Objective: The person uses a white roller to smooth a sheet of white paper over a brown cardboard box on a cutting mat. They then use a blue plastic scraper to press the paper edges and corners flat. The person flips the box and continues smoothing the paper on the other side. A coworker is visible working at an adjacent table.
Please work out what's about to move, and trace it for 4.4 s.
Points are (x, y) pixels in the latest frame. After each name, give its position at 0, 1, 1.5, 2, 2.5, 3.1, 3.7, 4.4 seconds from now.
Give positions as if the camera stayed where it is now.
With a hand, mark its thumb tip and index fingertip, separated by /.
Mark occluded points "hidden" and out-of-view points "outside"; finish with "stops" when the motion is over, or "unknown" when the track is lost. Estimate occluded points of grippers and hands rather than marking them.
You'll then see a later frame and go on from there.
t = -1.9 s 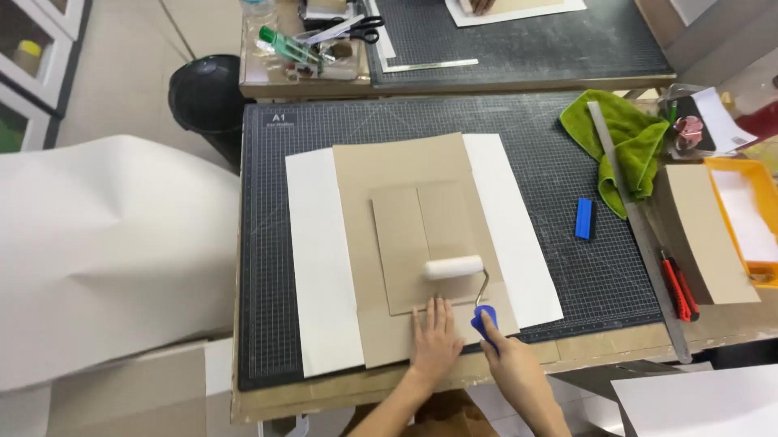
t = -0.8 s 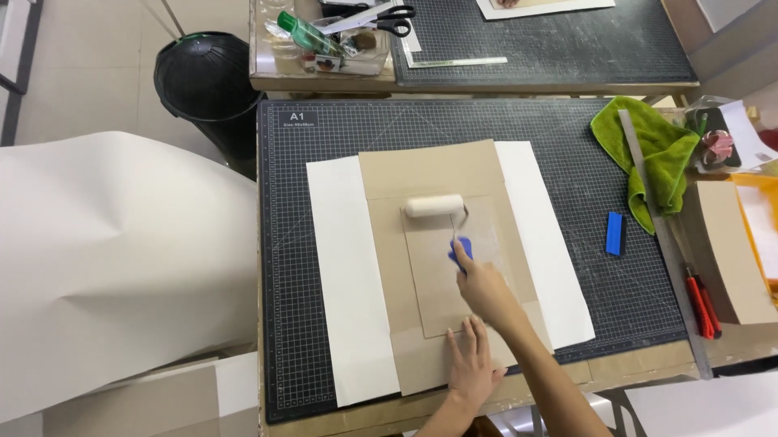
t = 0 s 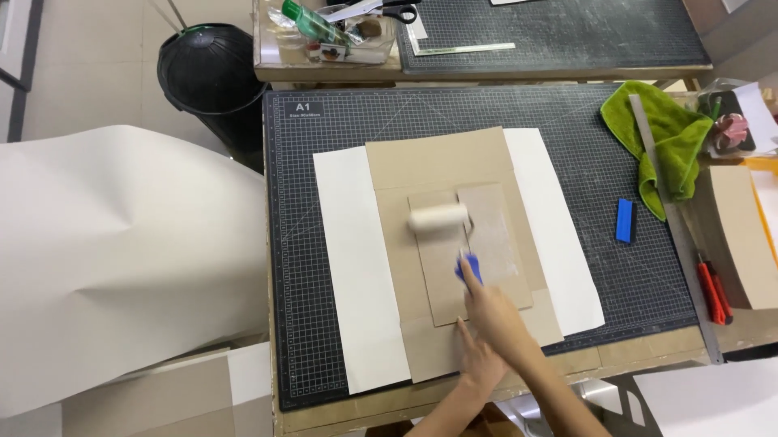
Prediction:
white paint roller with blue handle: (444, 217) (494, 185) (505, 229) (503, 227) (511, 252) (516, 278) (520, 281) (504, 285)
left hand: (515, 351)/(511, 315) (514, 357)/(492, 310) (516, 356)/(493, 309) (510, 358)/(492, 311) (475, 236)/(485, 221) (472, 232)/(471, 230) (489, 236)/(475, 232) (506, 228)/(484, 227)
right hand: (467, 293)/(462, 258) (525, 238)/(512, 215) (546, 286)/(535, 258) (533, 285)/(525, 258) (535, 335)/(528, 301) (539, 369)/(540, 330) (550, 369)/(539, 327) (539, 382)/(519, 332)

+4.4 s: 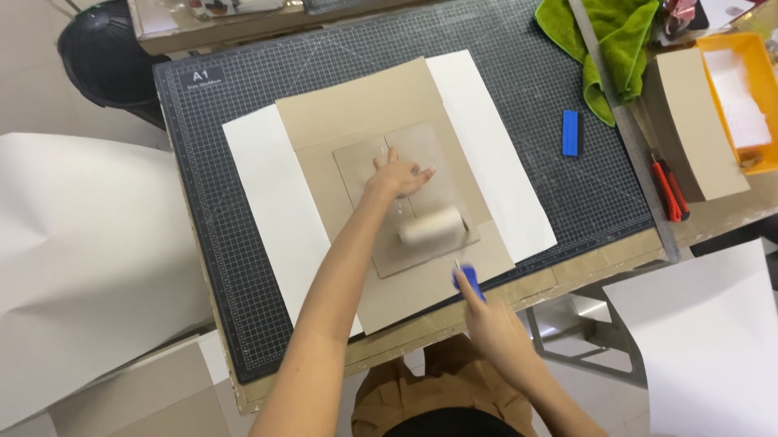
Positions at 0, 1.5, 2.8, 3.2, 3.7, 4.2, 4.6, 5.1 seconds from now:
white paint roller with blue handle: (436, 226) (405, 256) (364, 161) (366, 162) (368, 179) (397, 224) (395, 148) (398, 131)
left hand: (432, 167)/(418, 169) (436, 172)/(419, 172) (374, 275)/(379, 249) (398, 291)/(402, 265) (400, 290)/(401, 262) (396, 298)/(399, 261) stops
right hand: (480, 315)/(457, 269) (450, 367)/(424, 309) (393, 227)/(383, 199) (397, 228)/(384, 196) (408, 246)/(393, 214) (444, 302)/(437, 263) (428, 196)/(418, 173) (430, 191)/(421, 164)

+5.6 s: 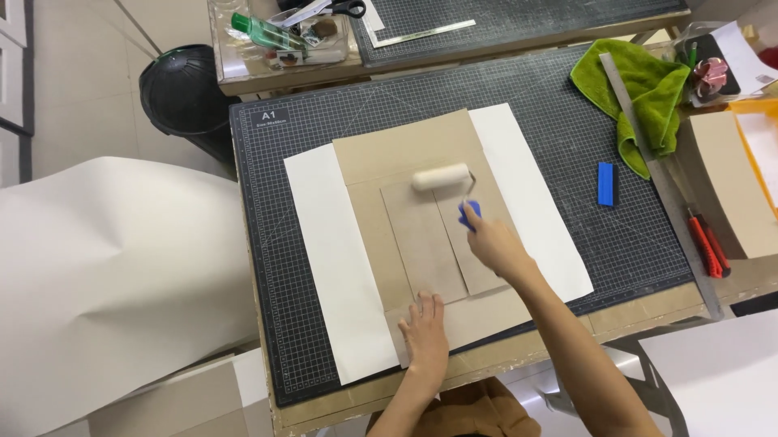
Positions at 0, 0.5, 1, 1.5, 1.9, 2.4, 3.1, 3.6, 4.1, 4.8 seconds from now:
white paint roller with blue handle: (445, 177) (440, 175) (460, 264) (437, 254) (420, 228) (410, 198) (436, 274) (440, 286) (442, 290) (485, 241)
left hand: (428, 331)/(435, 296) (425, 335)/(433, 299) (420, 344)/(431, 306) (424, 334)/(433, 302) (423, 334)/(433, 305) (424, 334)/(432, 302) (370, 336)/(373, 301) (397, 240)/(410, 237) (399, 237)/(410, 238) (404, 237)/(413, 234)
right hand: (474, 230)/(464, 205) (466, 230)/(457, 206) (501, 338)/(486, 302) (474, 317)/(457, 284) (453, 290)/(439, 259) (443, 265)/(427, 230) (475, 359)/(457, 311) (479, 388)/(463, 338) (488, 404)/(464, 345) (517, 325)/(510, 293)

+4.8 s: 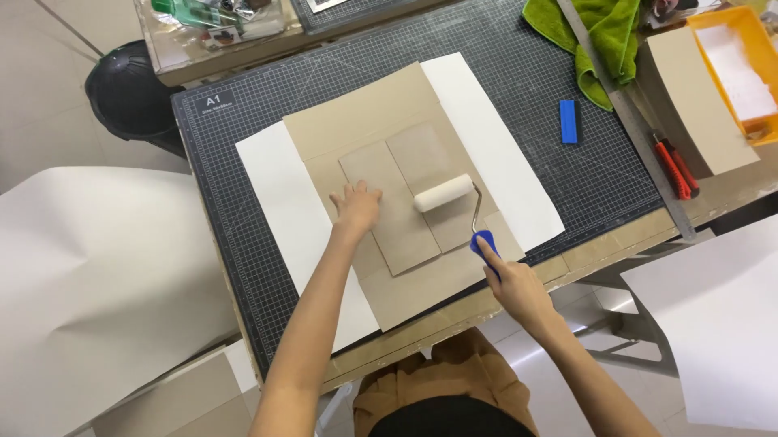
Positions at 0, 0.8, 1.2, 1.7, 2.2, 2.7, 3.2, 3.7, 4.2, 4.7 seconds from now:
white paint roller with blue handle: (447, 193) (472, 238) (464, 219) (430, 146) (421, 128) (421, 133) (475, 239) (409, 162) (391, 180) (359, 151)
left hand: (370, 203)/(380, 198) (362, 217)/(378, 204) (361, 218)/(377, 201) (438, 261)/(445, 240) (438, 272)/(444, 246) (439, 275)/(443, 246) (417, 218)/(425, 209) (409, 269)/(413, 251) (403, 297)/(411, 264) (394, 304)/(402, 269)
right hand: (487, 270)/(477, 241) (510, 325)/(504, 290) (497, 302)/(493, 269) (461, 201)/(451, 178) (457, 180)/(440, 156) (459, 190)/(444, 161) (528, 313)/(517, 277) (446, 212)/(432, 184) (430, 247)/(418, 212) (393, 202)/(382, 175)

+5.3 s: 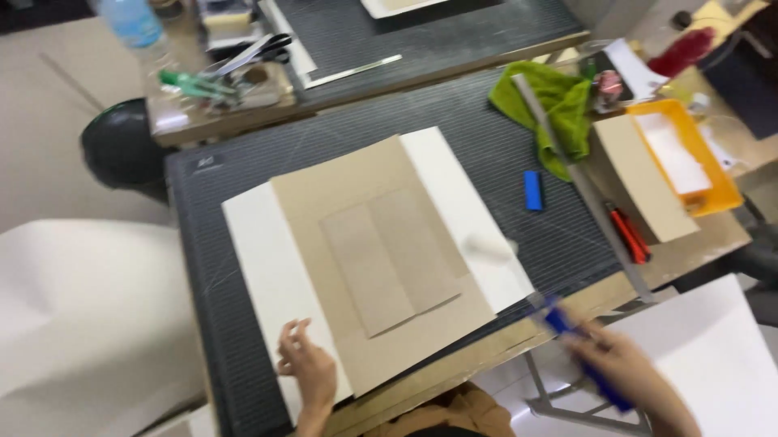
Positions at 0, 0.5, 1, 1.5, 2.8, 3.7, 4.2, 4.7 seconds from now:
white paint roller with blue handle: (496, 250) (708, 182) hidden hidden hidden hidden hidden hidden
small brown cardboard panel: (413, 251) (413, 251) (417, 246) (427, 236) (480, 207) (465, 209) stops
left hand: (313, 357)/(308, 324) (357, 335)/(360, 298) (376, 328)/(387, 297) (401, 276)/(385, 263) (424, 194)/(416, 175) (420, 200)/(421, 178) (420, 201)/(420, 180) (433, 196)/(422, 183)
right hand: (569, 343)/(562, 312) (698, 218)/(715, 227) (445, 238)/(437, 236) (448, 233)/(442, 236) (476, 266)/(495, 237) (462, 265)/(483, 237) (462, 267)/(481, 237) (474, 260)/(482, 240)

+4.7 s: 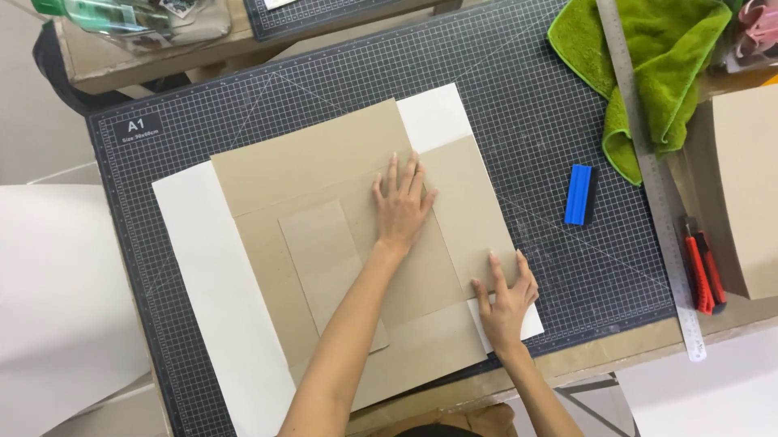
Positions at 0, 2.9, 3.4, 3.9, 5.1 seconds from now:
small brown cardboard panel: (468, 216) (466, 187) (476, 212) stops
small brown cardboard panel: (327, 274) (327, 274) (327, 274) (334, 277) (234, 315)
left hand: (435, 190)/(423, 167) (442, 175)/(474, 154) (437, 207)/(455, 159) (300, 318)/(306, 302) (273, 333)/(204, 323)

